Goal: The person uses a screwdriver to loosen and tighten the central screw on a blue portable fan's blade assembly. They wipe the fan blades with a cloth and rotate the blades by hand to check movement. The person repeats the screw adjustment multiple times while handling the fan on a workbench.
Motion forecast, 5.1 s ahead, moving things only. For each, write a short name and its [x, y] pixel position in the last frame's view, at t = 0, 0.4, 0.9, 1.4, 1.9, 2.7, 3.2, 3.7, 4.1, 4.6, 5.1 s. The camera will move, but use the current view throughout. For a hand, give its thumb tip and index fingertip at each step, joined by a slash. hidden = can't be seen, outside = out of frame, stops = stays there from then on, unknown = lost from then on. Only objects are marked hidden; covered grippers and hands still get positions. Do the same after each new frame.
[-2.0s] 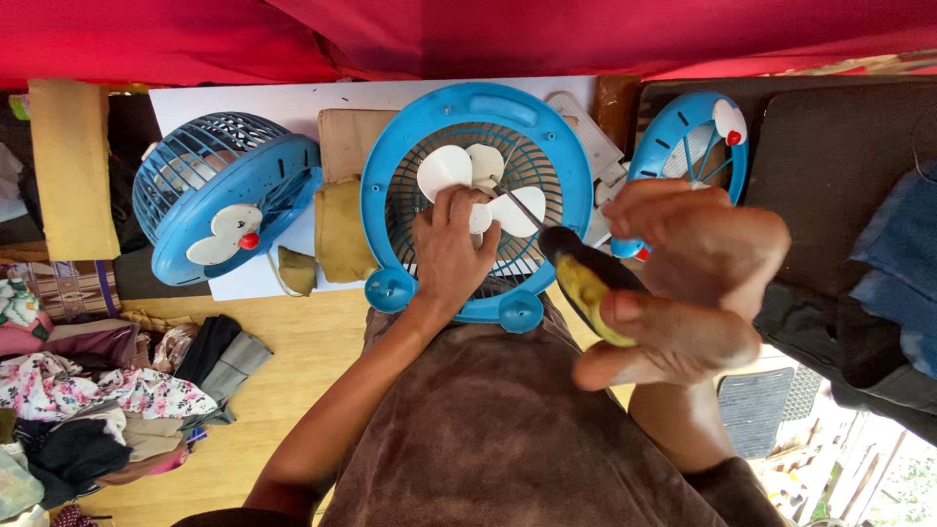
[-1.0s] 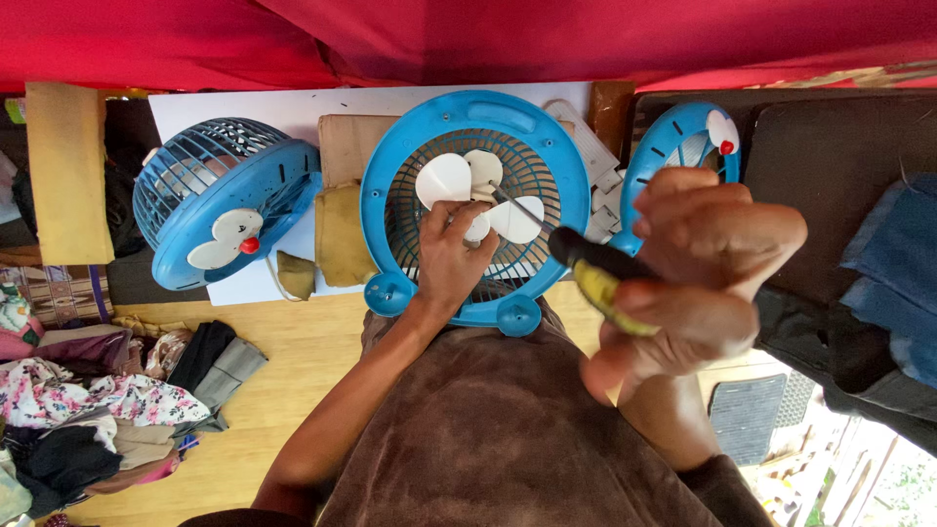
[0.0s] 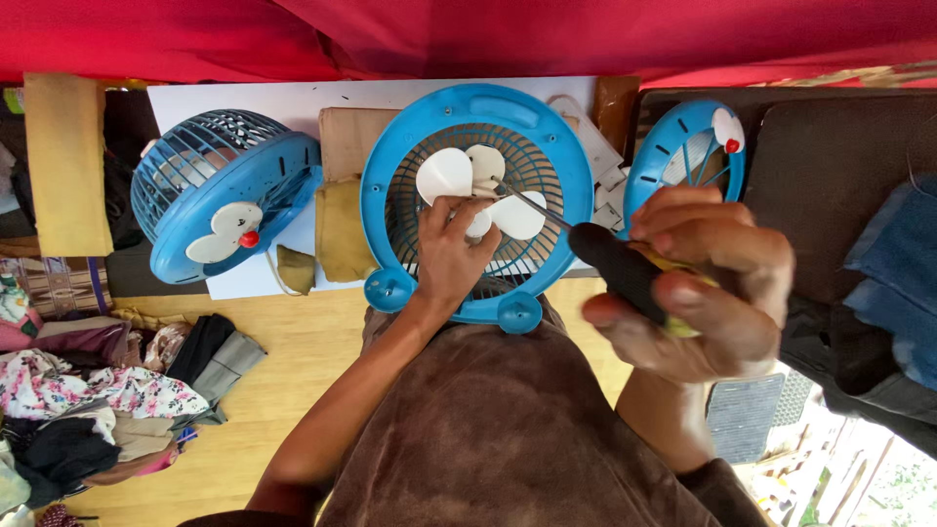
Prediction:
black and yellow screwdriver: [608, 256] [624, 247] [603, 245] [608, 246] [614, 249] [621, 260] [605, 252] [576, 247] [598, 245] [587, 242] [608, 257]
right hand: [584, 319]/[671, 284] [625, 323]/[738, 269] [601, 331]/[688, 284] [599, 336]/[694, 287] [636, 321]/[719, 295] [655, 347]/[718, 309] [619, 332]/[672, 305] [549, 304]/[617, 281] [560, 300]/[615, 263] [588, 314]/[660, 288] [600, 332]/[678, 312]

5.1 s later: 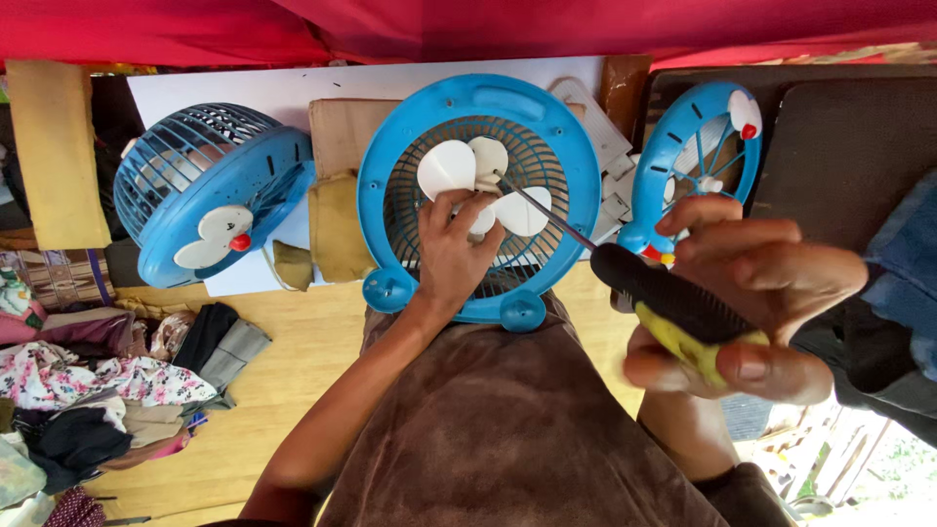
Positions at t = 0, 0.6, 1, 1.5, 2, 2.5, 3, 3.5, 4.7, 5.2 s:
black and yellow screwdriver: [632, 278] [667, 258] [674, 278] [636, 274] [602, 268] [612, 264] [613, 253] [645, 254] [605, 266] [602, 279]
right hand: [622, 361]/[715, 348] [824, 328]/[748, 247] [815, 354]/[751, 266] [633, 345]/[705, 365] [580, 358]/[651, 349] [621, 359]/[673, 337] [652, 320]/[677, 289] [668, 362]/[695, 318] [741, 372]/[640, 325] [658, 353]/[665, 306]

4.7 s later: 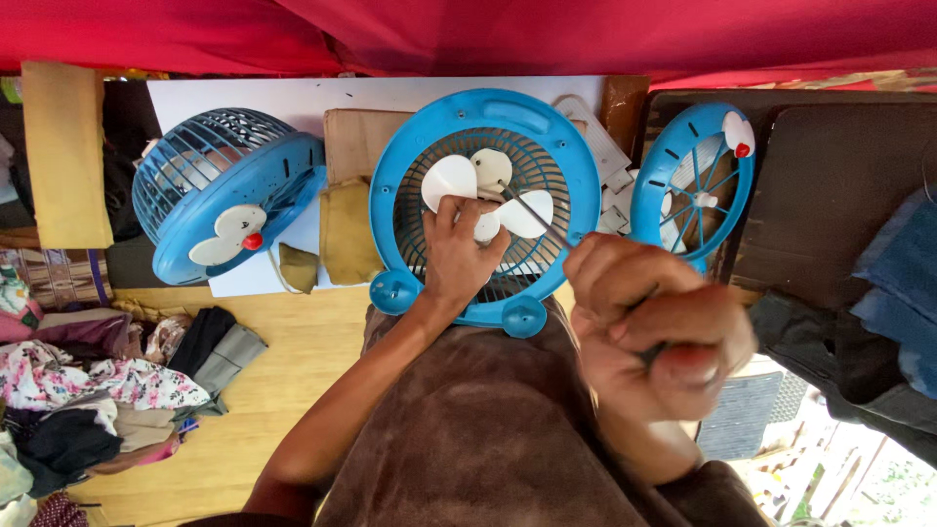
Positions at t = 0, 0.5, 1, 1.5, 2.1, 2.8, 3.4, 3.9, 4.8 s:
black and yellow screwdriver: [597, 271] [595, 281] [606, 285] [611, 298] [675, 312] [636, 293] [780, 277] [781, 268] [773, 167]
right hand: [720, 368]/[629, 326] [644, 349]/[652, 308] [659, 375]/[695, 299] [663, 412]/[663, 330] [767, 428]/[797, 360] [741, 400]/[750, 330] outside [914, 302]/outside [614, 179]/[652, 171]

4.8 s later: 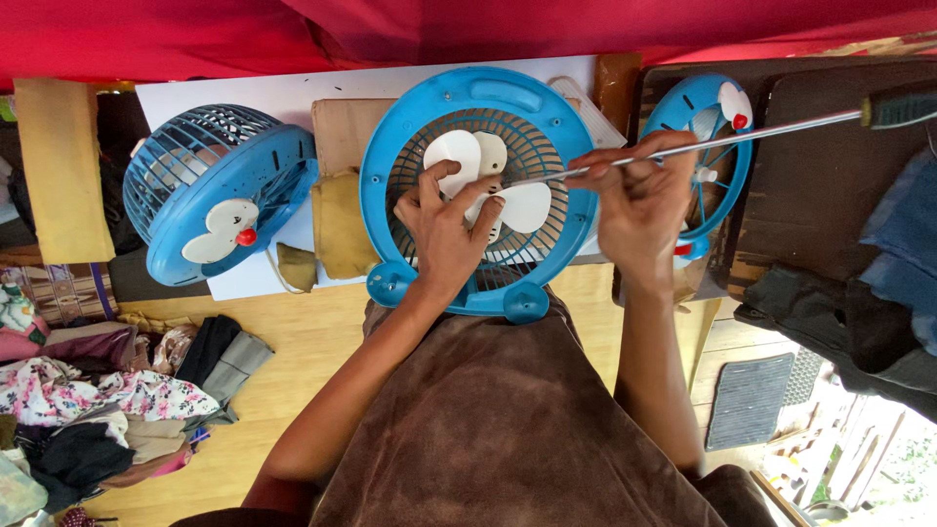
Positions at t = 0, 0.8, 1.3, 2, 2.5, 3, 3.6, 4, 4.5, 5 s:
black and yellow screwdriver: [761, 133] [745, 126] [731, 135] [711, 181] [692, 202] [656, 208] [633, 177] [621, 176] [630, 186] [647, 207]
left hand: [500, 203]/[496, 184] [506, 214]/[488, 179] [499, 219]/[487, 176] [496, 223]/[485, 177] [497, 224]/[486, 178] [499, 220]/[489, 175] [541, 174]/[551, 135] [554, 170]/[571, 158] [549, 176]/[559, 165] [514, 220]/[493, 137]
right hand: [603, 157]/[640, 146] [572, 153]/[605, 142] [547, 154]/[567, 149] [539, 163]/[548, 163] [529, 170]/[537, 167] [524, 171]/[525, 166] [534, 171]/[528, 159] [547, 170]/[549, 150] [605, 267]/[723, 191] [580, 259]/[711, 226]

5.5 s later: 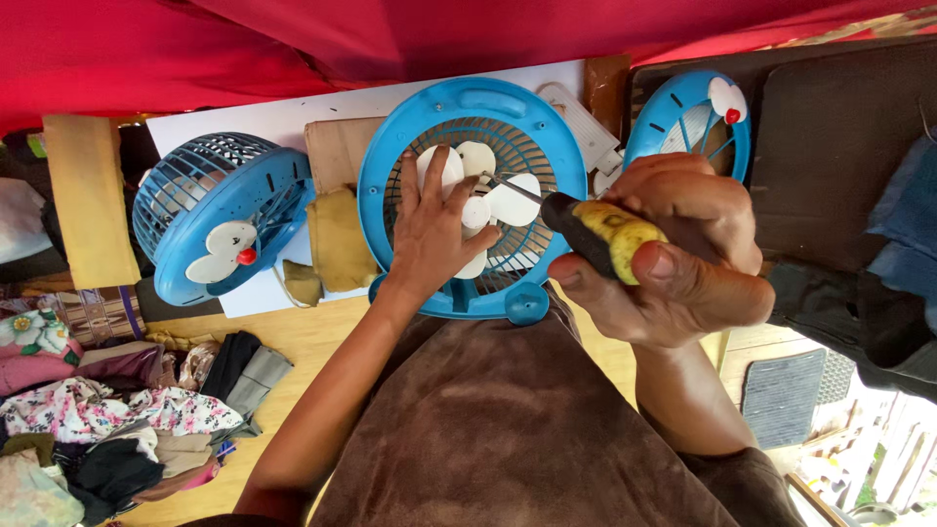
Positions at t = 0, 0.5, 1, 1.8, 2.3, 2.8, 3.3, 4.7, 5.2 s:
black and yellow screwdriver: [577, 224] [583, 217] [590, 217] [594, 226] [590, 231] [597, 218] [592, 227] [577, 217] [576, 229]
right hand: [551, 274]/[663, 249] [582, 291]/[691, 244] [633, 260]/[730, 236] [599, 269]/[733, 250] [630, 281]/[736, 260] [634, 250]/[749, 246] [606, 274]/[740, 245] [618, 258]/[695, 221] [640, 300]/[687, 241]

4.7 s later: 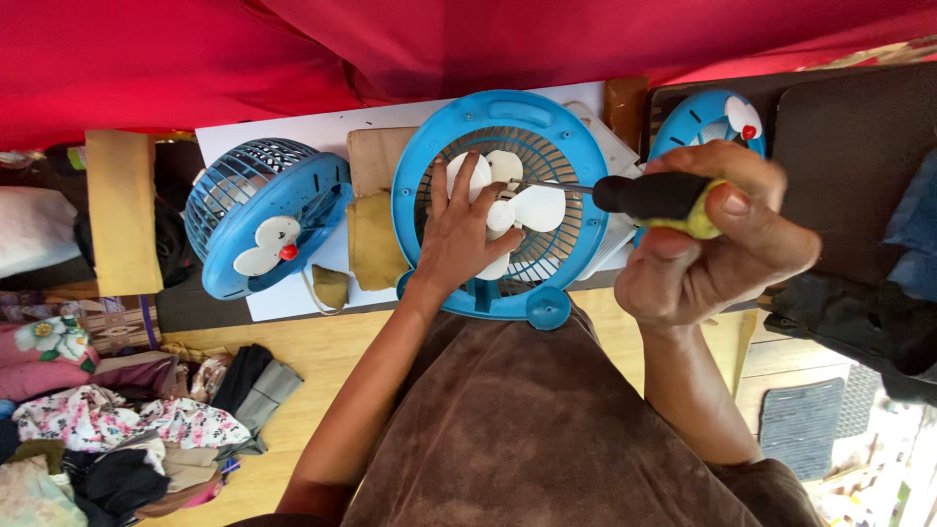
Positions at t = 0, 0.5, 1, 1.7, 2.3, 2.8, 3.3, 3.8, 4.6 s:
black and yellow screwdriver: [625, 196] [625, 206] [628, 214] [651, 217] [647, 216] [630, 199] [640, 194] [651, 193] [658, 198]
right hand: [665, 232]/[737, 198] [687, 269]/[730, 215] [718, 287]/[759, 222] [736, 289]/[789, 244] [778, 261]/[766, 233] [747, 238]/[727, 194] [794, 208]/[754, 186] [807, 200]/[762, 190] [762, 239]/[767, 197]

